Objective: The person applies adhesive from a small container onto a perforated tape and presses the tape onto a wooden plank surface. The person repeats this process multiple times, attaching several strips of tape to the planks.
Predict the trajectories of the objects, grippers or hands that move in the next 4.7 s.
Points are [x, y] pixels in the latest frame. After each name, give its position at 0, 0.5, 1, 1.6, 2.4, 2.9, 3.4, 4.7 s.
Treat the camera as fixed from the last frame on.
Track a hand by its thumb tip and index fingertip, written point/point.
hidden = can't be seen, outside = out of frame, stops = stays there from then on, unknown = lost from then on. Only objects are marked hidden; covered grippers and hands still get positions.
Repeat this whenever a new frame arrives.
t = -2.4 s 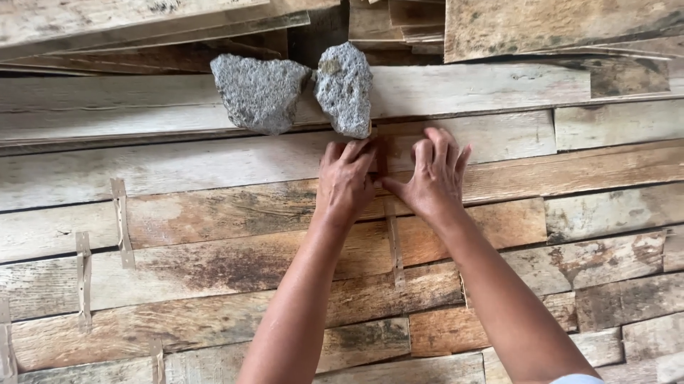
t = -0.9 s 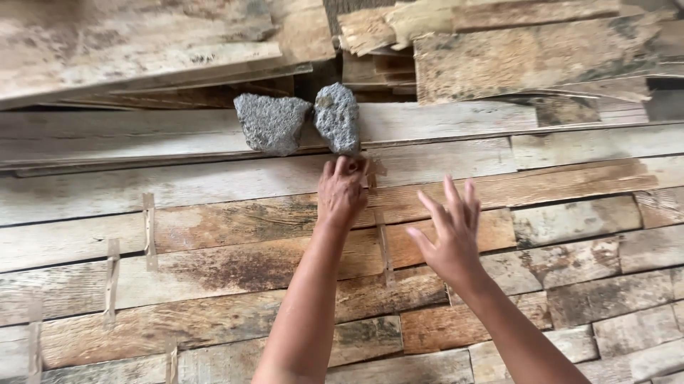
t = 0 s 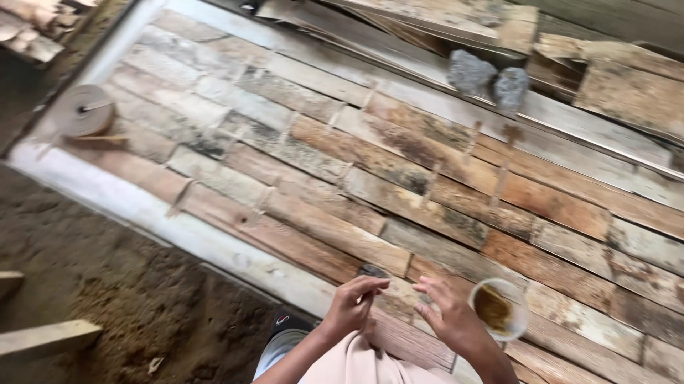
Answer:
roll of brown perforated tape: [83, 111] [83, 111] [58, 104] [53, 127] [292, 262] [348, 314] [301, 279] [348, 295]
long strip of perforated tape: hidden hidden hidden hidden [362, 227] [478, 329] [487, 290] [436, 254]
left hand: [372, 291]/[388, 282] [212, 208]/[208, 188] [55, 143]/[54, 140] [43, 144]/[81, 135] [220, 254]/[272, 248] [297, 304]/[356, 296] [272, 275]/[328, 290] [306, 292]/[353, 269]
right hand: [415, 309]/[413, 289] [245, 218]/[242, 196] [77, 144]/[72, 122] [72, 108]/[72, 104] [386, 243]/[384, 240] [566, 255]/[594, 240] [404, 275]/[407, 283] [439, 227]/[435, 203]

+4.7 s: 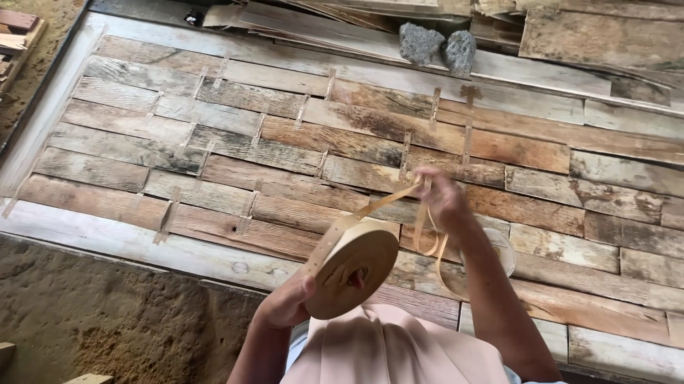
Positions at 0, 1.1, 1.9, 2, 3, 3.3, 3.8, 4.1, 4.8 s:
roll of brown perforated tape: [352, 269] hidden [238, 185] stops
long strip of perforated tape: [425, 219] [384, 215] [420, 202] [427, 204] [447, 234] [444, 234] [467, 247] [460, 244] [409, 222]
left hand: [312, 277]/[352, 249] [334, 257]/[347, 235] [278, 203]/[263, 175] [287, 202]/[267, 172] [474, 272]/[474, 289] [478, 267]/[480, 282] [495, 265]/[513, 283] [493, 310]/[504, 310] [349, 219]/[355, 208]
right hand: [424, 195]/[416, 174] [390, 244]/[392, 250] [475, 211]/[475, 185] [479, 215]/[479, 187] [494, 290]/[483, 256] [487, 293]/[470, 257] [493, 290]/[478, 254] [498, 237]/[462, 229] [431, 212]/[424, 211]

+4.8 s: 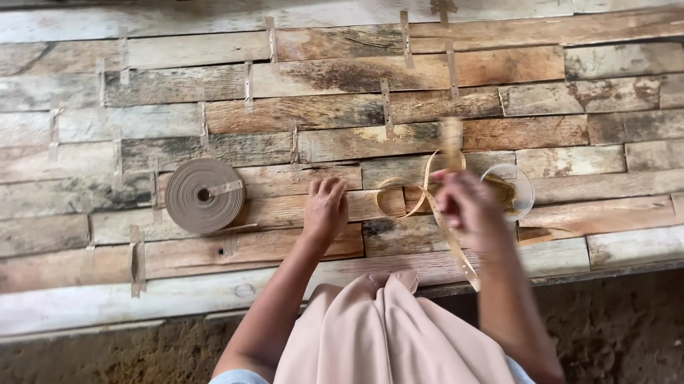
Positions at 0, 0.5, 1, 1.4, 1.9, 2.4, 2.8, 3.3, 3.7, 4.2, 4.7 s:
long strip of perforated tape: [425, 197] [428, 181] [435, 179] [424, 189] [426, 192] stops
left hand: [343, 198]/[347, 184] [352, 199]/[352, 188] [362, 210]/[365, 191] [329, 159]/[339, 141] [339, 169]/[364, 148] [337, 177]/[362, 153] [366, 159]/[364, 151] [366, 166]/[363, 151] [364, 179]/[363, 153] [364, 185]/[364, 153] [367, 199]/[364, 151]
right hand: [449, 180]/[437, 178] [398, 158]/[388, 162] [392, 182]/[396, 182] [362, 166]/[352, 176] [362, 173]/[353, 181] [367, 194]/[363, 204] [364, 201]/[360, 212] stops

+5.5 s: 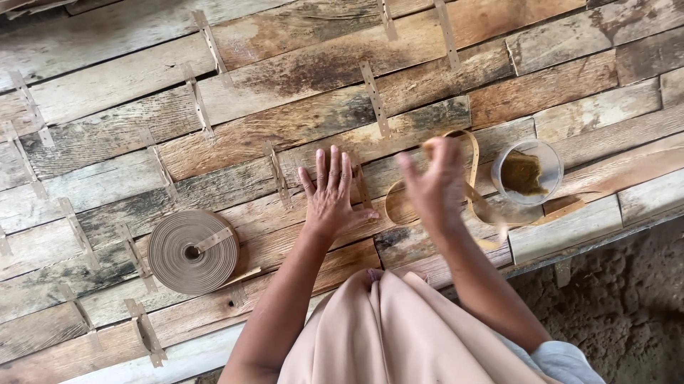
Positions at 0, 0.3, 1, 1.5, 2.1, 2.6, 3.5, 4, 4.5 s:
long strip of perforated tape: [465, 190] [453, 184] [443, 182] [446, 183] [454, 188] [450, 199] [429, 186] [437, 197] [435, 247]
left hand: [372, 215]/[347, 155] [374, 217]/[342, 154] [374, 218]/[343, 156] [374, 218]/[347, 155] [380, 225]/[354, 157] [392, 144]/[387, 111] [393, 125]/[391, 91] [403, 230]/[421, 189] [395, 275]/[404, 228]
right hand: [396, 156]/[423, 149] [353, 177]/[384, 161] [347, 163]/[381, 133] [360, 169]/[380, 140] [366, 218]/[386, 188] [497, 181]/[517, 191] [449, 187]/[463, 184] [476, 209]/[483, 169] [522, 253]/[536, 196]

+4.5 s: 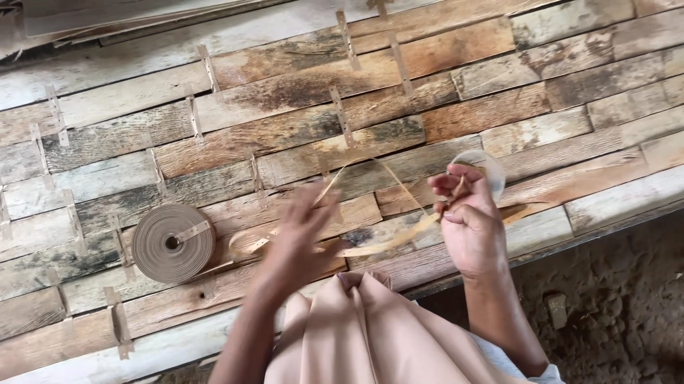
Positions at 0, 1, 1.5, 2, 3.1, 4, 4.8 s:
long strip of perforated tape: [374, 213] [385, 193] [407, 201] [390, 219] [336, 218] [297, 203] [294, 202]
left hand: [343, 242]/[346, 194] [467, 194]/[470, 210] [484, 233]/[487, 253] [479, 279]/[482, 274] [391, 210]/[387, 187] [319, 179]/[332, 171] [376, 227]/[380, 209]
right hand: [445, 217]/[454, 169] [487, 211]/[456, 184] [489, 209]/[457, 181] [465, 199]/[439, 196] [451, 217]/[442, 211] [414, 205]/[405, 205] [393, 215]/[388, 220]

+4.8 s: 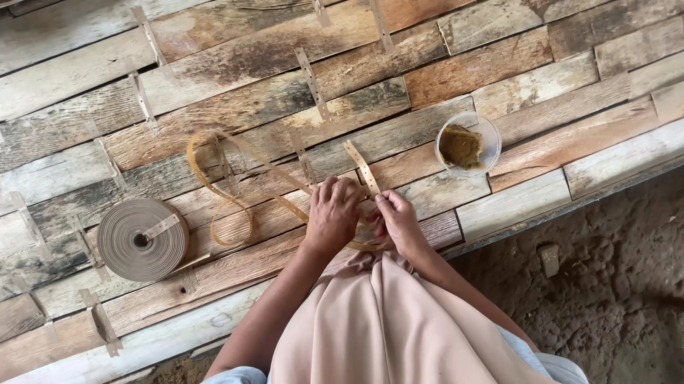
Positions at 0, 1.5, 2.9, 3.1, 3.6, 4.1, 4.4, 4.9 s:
long strip of perforated tape: [267, 190] [267, 191] [262, 190] [263, 188] [255, 186] [249, 191] stops
left hand: [357, 211]/[361, 191] [355, 187]/[359, 160] [376, 209]/[358, 161] [376, 211]/[358, 160] [372, 211]/[357, 162] [376, 213]/[339, 158] [377, 212]/[340, 157] [372, 214]/[340, 158]
right hand: [376, 196]/[371, 201] [374, 212]/[370, 217] [371, 213]/[367, 222] [372, 214]/[369, 222] [361, 225]/[358, 227] [353, 175]/[383, 161] [351, 175]/[383, 160] [345, 156]/[377, 140]

